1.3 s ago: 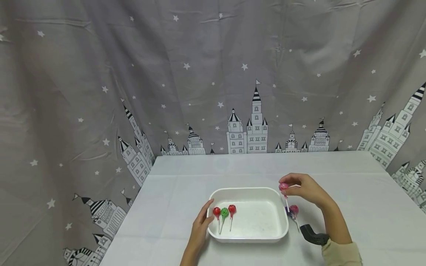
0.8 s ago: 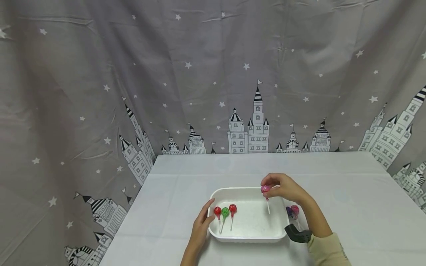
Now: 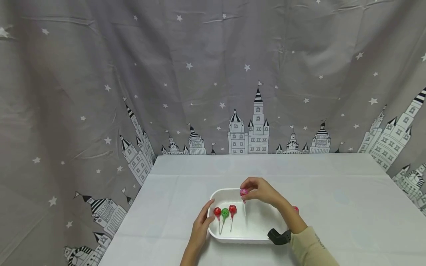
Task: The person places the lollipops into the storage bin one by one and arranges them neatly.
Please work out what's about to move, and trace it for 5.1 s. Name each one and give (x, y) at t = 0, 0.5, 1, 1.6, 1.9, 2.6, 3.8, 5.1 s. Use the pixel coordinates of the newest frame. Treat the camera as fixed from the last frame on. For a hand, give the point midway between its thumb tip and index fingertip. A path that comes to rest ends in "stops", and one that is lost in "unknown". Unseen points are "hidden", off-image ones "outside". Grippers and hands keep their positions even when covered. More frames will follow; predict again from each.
pink lollipop: (244, 193) (240, 199) (242, 205) (242, 208) (242, 209) (241, 211) stops
right hand: (233, 193) (230, 199) (233, 204) (234, 207) (233, 207) (233, 209) (230, 208) (245, 199)

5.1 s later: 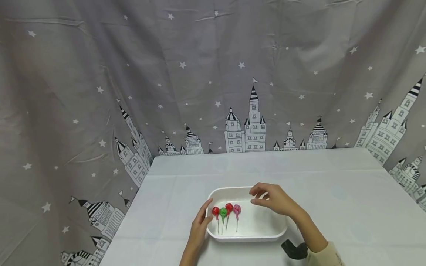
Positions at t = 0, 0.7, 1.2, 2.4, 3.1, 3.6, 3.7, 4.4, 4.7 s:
pink lollipop: (293, 208) (293, 208) (293, 208) (295, 209) (291, 194) (270, 187) (264, 188) (245, 201) (245, 204)
right hand: (242, 198) (289, 192) (287, 202) (287, 207) (282, 194) (262, 187) (257, 189) (238, 201) (238, 203)

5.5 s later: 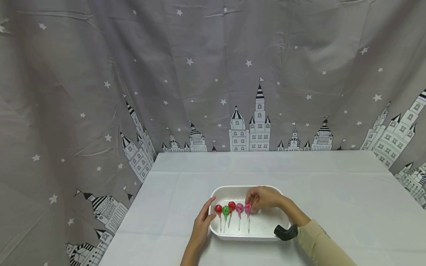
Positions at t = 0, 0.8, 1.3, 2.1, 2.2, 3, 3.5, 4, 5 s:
purple lollipop: (291, 211) (291, 211) (291, 211) (291, 211) (291, 211) (291, 210) (291, 210) (298, 206) (277, 192)
right hand: (242, 208) (241, 208) (242, 200) (279, 188) (283, 192) (283, 208) (281, 209) (288, 205) (269, 193)

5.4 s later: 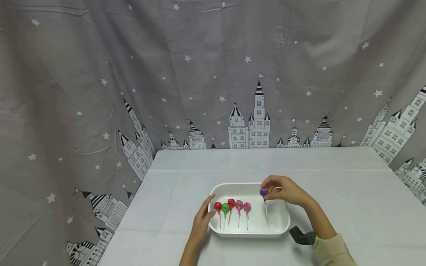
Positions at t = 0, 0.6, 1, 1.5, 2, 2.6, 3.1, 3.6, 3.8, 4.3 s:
purple lollipop: (264, 193) (258, 200) (257, 203) (255, 203) (256, 204) stops
right hand: (255, 193) (249, 200) (248, 203) stops

